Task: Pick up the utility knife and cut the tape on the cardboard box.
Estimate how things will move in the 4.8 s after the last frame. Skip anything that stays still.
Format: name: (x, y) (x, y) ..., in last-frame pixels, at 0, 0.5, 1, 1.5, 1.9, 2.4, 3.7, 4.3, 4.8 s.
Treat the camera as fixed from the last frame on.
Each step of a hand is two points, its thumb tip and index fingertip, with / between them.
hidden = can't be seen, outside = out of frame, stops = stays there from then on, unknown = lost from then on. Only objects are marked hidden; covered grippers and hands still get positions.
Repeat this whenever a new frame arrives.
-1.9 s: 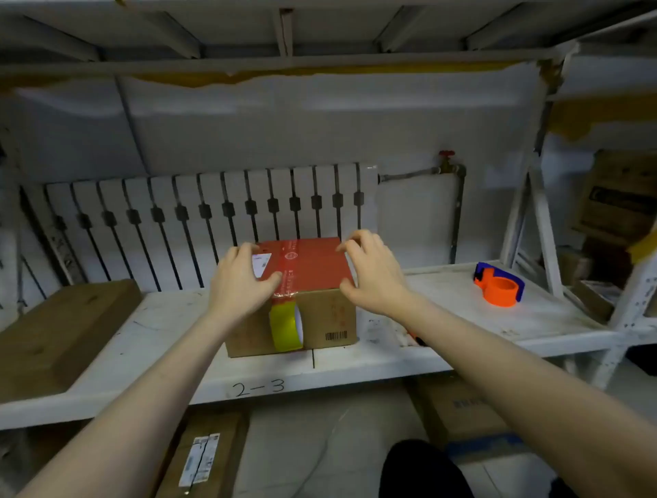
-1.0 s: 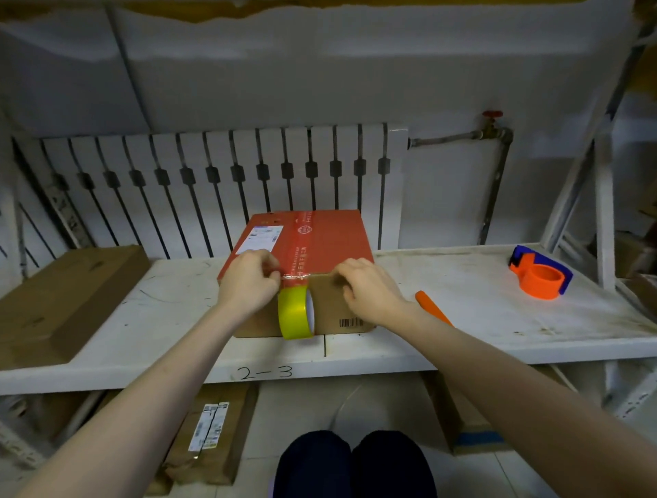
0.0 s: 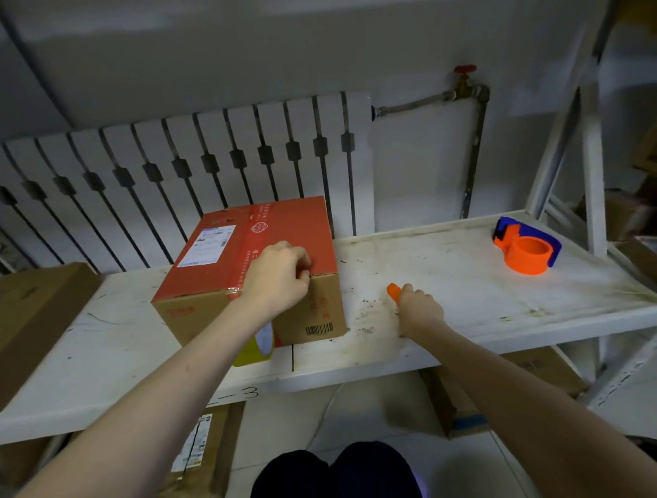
orange utility knife: (407, 305) (367, 272) (266, 284) (271, 289) (283, 294) (272, 282) (288, 262) (288, 262) (275, 261)
yellow tape roll: (253, 344) (253, 344) (253, 344) (253, 344) (253, 344) (253, 344) (244, 352) (246, 355) (245, 371)
left hand: (305, 270)/(310, 264) (301, 268)/(305, 264) (278, 241)/(297, 251) (284, 253)/(298, 257) (294, 260)/(309, 267) (269, 252)/(276, 262) (247, 302)/(243, 323) (250, 313)/(246, 325) (251, 334)/(247, 336)
right hand: (408, 316)/(407, 296) (372, 259)/(354, 265) (297, 279)/(280, 280) (297, 278)/(289, 293) (299, 289)/(290, 300) (279, 276)/(276, 289) (264, 287)/(250, 285) (268, 293)/(250, 281) (272, 265)/(257, 252)

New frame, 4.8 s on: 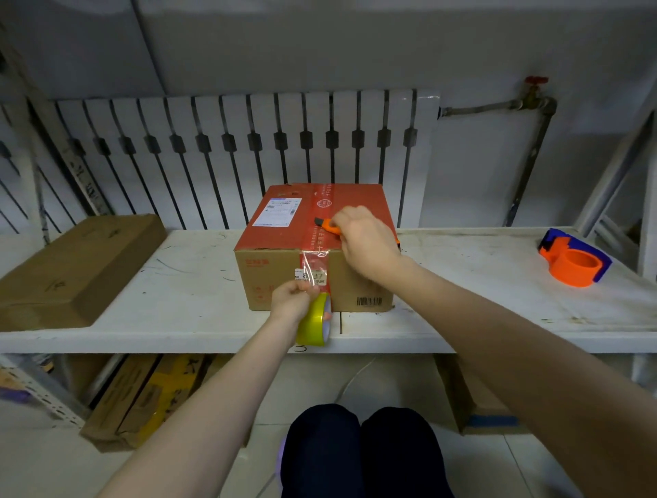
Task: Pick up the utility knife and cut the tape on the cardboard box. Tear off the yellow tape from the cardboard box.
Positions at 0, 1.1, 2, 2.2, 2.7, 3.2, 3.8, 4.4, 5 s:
orange utility knife: (347, 231) (360, 268) (361, 270) (356, 264) (362, 230) stops
yellow tape roll: (313, 319) (315, 320) (310, 321) (309, 321) (312, 322) (292, 328) (284, 260) (297, 203) (289, 219)
left hand: (318, 290)/(317, 291) (324, 288)/(317, 289) (322, 288)/(315, 289) (321, 291)/(316, 290) (320, 290)/(314, 292) (310, 296)/(304, 294) (293, 224)/(295, 224) (278, 205)/(279, 192) (264, 247)/(265, 237)
right hand: (346, 233)/(333, 220) (352, 266)/(367, 262) (362, 258)/(376, 270) (357, 257)/(374, 263) (365, 237)/(367, 225) (341, 248)/(325, 245) (333, 248)/(319, 250) (307, 220)/(302, 218) (317, 228)/(299, 207)

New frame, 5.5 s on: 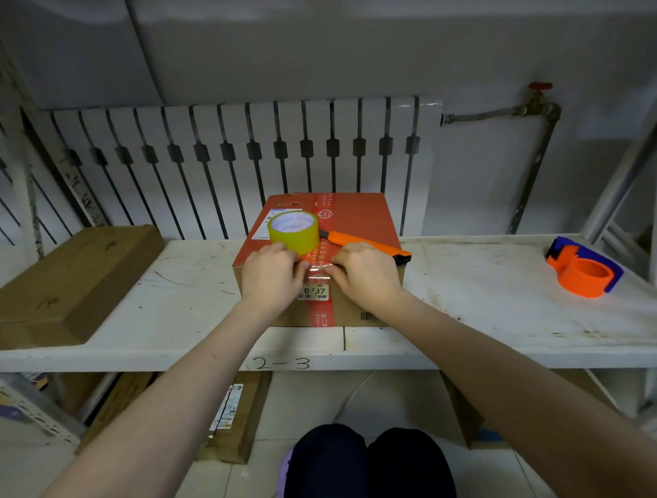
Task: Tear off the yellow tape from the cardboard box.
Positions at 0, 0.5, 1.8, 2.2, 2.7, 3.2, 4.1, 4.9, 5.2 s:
left hand: (305, 259)/(294, 265) (314, 262)/(292, 266) (304, 286)/(289, 269) (298, 275)/(291, 264) (289, 284)/(287, 266) (307, 273)/(290, 261) (311, 276)/(291, 263) (309, 270)/(289, 268) (305, 271)/(290, 267)
right hand: (325, 263)/(335, 262) (321, 259)/(335, 259) (327, 295)/(337, 260) (328, 291)/(339, 265) (306, 284)/(330, 257) (338, 288)/(334, 265) (331, 307)/(335, 270) (321, 275)/(334, 266) (322, 290)/(336, 271)

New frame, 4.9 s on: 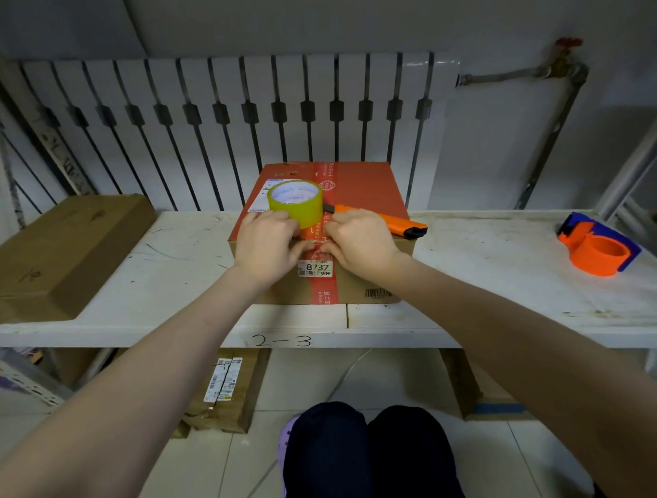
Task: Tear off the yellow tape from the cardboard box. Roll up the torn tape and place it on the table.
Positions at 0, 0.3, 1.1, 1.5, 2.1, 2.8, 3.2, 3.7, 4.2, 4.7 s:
yellow tape roll: (296, 203) (296, 203) (296, 203) (296, 203) (293, 200) (349, 201) (377, 205) (378, 210) (370, 208) (368, 212)
left hand: (312, 244)/(291, 242) (308, 245)/(291, 240) (297, 253)/(293, 237) (319, 241)/(296, 241) (264, 215)/(269, 206) (355, 221)/(357, 205) (379, 233)/(373, 231) (381, 236)/(375, 229) (382, 234)/(369, 237) (380, 234)/(364, 239)
right hand: (325, 250)/(339, 241) (326, 266)/(341, 246) (336, 247)/(330, 236) (330, 212)/(327, 218) (309, 210)/(300, 197) (401, 193)/(393, 153) (386, 212)/(400, 177) (401, 209)/(403, 192) (400, 205)/(402, 195) (389, 212)/(397, 190)

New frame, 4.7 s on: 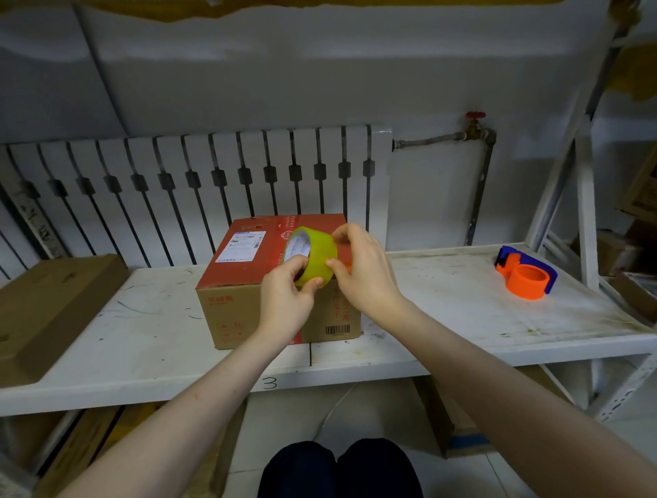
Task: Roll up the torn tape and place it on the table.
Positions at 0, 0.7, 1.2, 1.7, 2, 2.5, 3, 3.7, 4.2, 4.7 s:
yellow tape roll: (311, 258) (309, 255) (320, 253) (322, 257) (327, 256) (332, 259) (336, 285) (363, 318) (366, 337) (369, 326)
left hand: (322, 276)/(309, 281) (321, 274)/(310, 278) (333, 272)/(324, 280) (337, 281)/(320, 289) (338, 280)/(328, 285) (341, 284)/(336, 285) (343, 291)/(343, 282) (361, 306)/(351, 318) (364, 309)/(350, 305) (359, 278)/(363, 278)
right hand: (327, 257)/(332, 239) (328, 254)/(331, 237) (338, 252)/(345, 237) (339, 262)/(346, 263) (355, 256)/(354, 247) (365, 248)/(363, 252) (352, 275)/(353, 284) (365, 267)/(372, 275) (365, 277)/(369, 283) (375, 266)/(381, 270)

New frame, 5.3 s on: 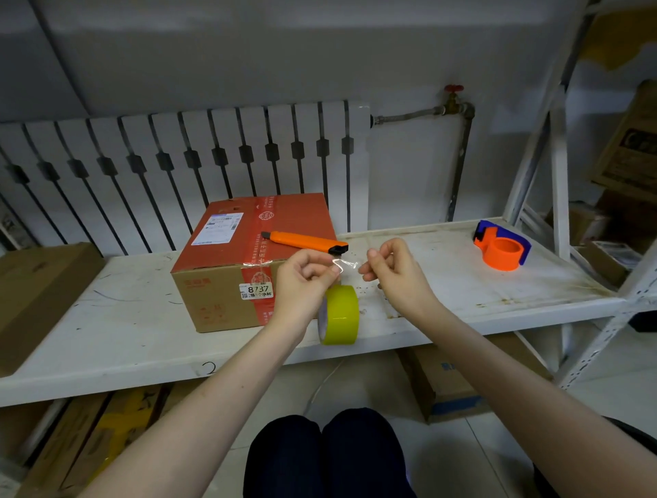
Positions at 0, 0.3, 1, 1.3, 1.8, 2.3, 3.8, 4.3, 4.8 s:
yellow tape roll: (339, 314) (342, 319) (347, 321) (343, 318) (349, 322) (353, 322) (344, 297) (358, 287) (391, 280)
left hand: (336, 268)/(334, 261) (334, 266)/(330, 257) (346, 268)/(345, 256) (347, 265)/(341, 261) (349, 269)/(347, 271) (348, 272)/(347, 278) (326, 271)/(332, 274) (347, 272)/(352, 275) (380, 272)/(386, 274)
right hand: (368, 249)/(374, 257) (355, 268)/(367, 264) (356, 273)/(356, 261) (357, 274)/(355, 264) (360, 276)/(358, 272) (363, 274)/(364, 277) (345, 312)/(341, 298) (363, 299)/(362, 292) (407, 270)/(400, 288)

